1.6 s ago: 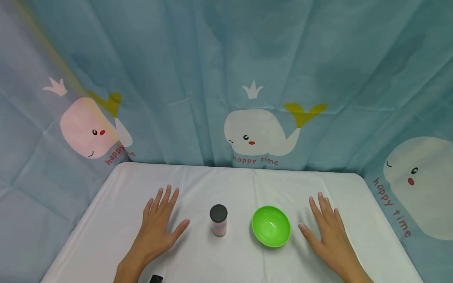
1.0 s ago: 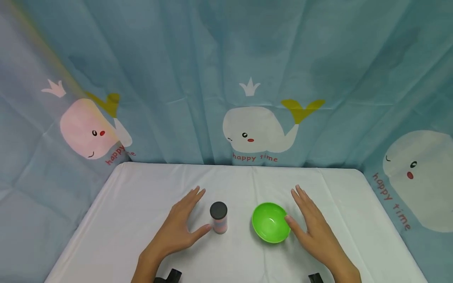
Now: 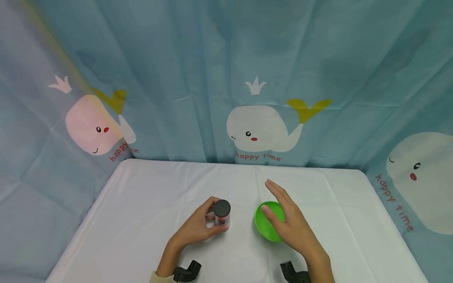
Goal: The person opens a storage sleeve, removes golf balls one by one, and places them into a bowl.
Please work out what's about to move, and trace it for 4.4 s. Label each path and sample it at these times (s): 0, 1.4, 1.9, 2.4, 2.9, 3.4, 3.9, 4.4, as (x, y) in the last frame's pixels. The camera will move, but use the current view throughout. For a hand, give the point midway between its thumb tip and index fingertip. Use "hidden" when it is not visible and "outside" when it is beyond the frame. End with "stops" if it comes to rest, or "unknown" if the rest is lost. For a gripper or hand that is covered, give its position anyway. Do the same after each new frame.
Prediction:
black round lid: (222, 208) (225, 207) (233, 211) (236, 213) (235, 214) stops
orange golf ball: hidden (218, 211) (224, 212) (226, 213) stops
right hand: (260, 196) (242, 208) (231, 216) (227, 218) (226, 218) (227, 220) (226, 223) (224, 224)

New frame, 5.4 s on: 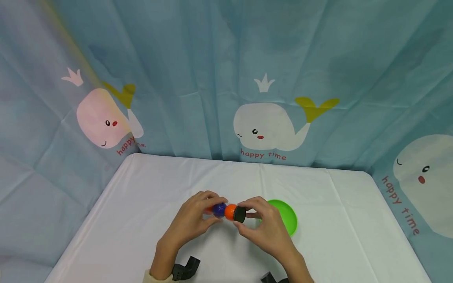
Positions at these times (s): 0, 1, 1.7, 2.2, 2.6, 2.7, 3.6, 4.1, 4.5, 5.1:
clear plastic sleeve: (224, 211) (225, 212) (225, 212) (225, 212) (223, 213) (223, 212) (213, 206) (211, 205) (212, 206) (215, 207)
black round lid: (240, 215) (242, 216) (242, 215) (242, 215) (242, 217) (242, 215) (242, 207) (231, 217) stops
orange golf ball: (231, 212) (233, 214) (232, 213) (233, 214) (231, 214) (231, 214) (221, 204) stops
blue golf ball: (219, 210) (222, 212) (221, 211) (221, 212) (219, 213) (219, 212) (209, 207) stops
orange golf ball: (210, 209) (213, 211) (212, 211) (211, 211) (209, 212) (209, 212) (198, 210) stops
left hand: (219, 214) (222, 215) (221, 215) (220, 216) (219, 216) (219, 216) (210, 211) (208, 210) (209, 210) (212, 210)
right hand: (231, 219) (234, 221) (234, 219) (234, 220) (234, 221) (234, 220) (235, 209) (224, 220) stops

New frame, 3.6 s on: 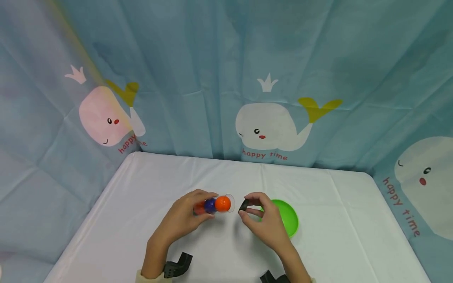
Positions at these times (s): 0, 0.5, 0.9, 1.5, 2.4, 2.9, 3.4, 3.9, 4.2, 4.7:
black round lid: (244, 206) (233, 216) stops
right hand: (237, 209) (225, 220) (225, 219) (226, 219) (223, 219) (232, 207) stops

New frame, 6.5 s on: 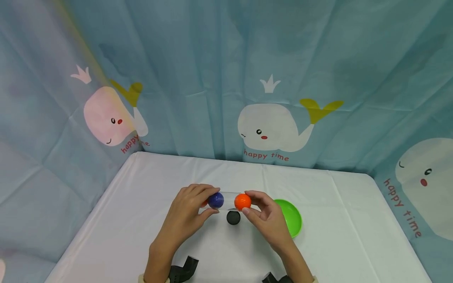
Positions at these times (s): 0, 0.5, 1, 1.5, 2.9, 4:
orange golf ball: (243, 202) (246, 201) (258, 198) (277, 199) (281, 207) (287, 220)
right hand: (239, 203) (244, 201) (256, 199) (274, 202) (275, 207) (277, 205)

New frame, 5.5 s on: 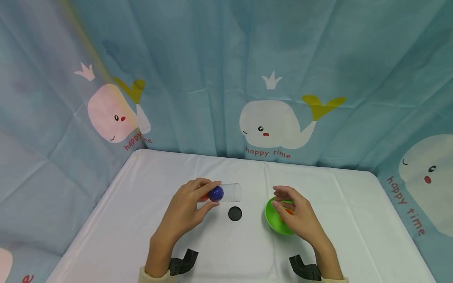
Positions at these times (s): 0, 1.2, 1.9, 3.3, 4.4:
blue golf ball: (216, 193) (222, 194) (224, 193) (245, 198) (258, 194)
orange golf ball: (205, 196) (208, 189) (211, 188) (229, 194) (208, 189)
right hand: (269, 198) (252, 200) (243, 197) (241, 199) (255, 195)

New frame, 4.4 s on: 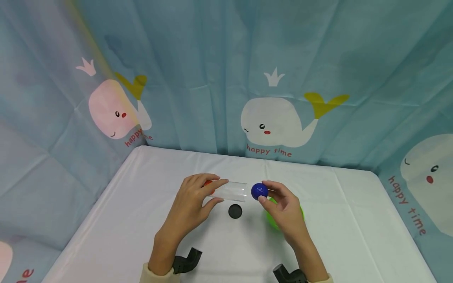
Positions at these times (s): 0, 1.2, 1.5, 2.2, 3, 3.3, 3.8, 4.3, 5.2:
blue golf ball: (259, 192) (278, 192) (280, 192) (282, 196) (282, 199) (279, 219) (279, 219) (279, 219) hidden
right hand: (256, 192) (275, 193) (277, 194) (277, 198) (276, 201) (278, 200) (278, 197) (275, 195) (258, 196)

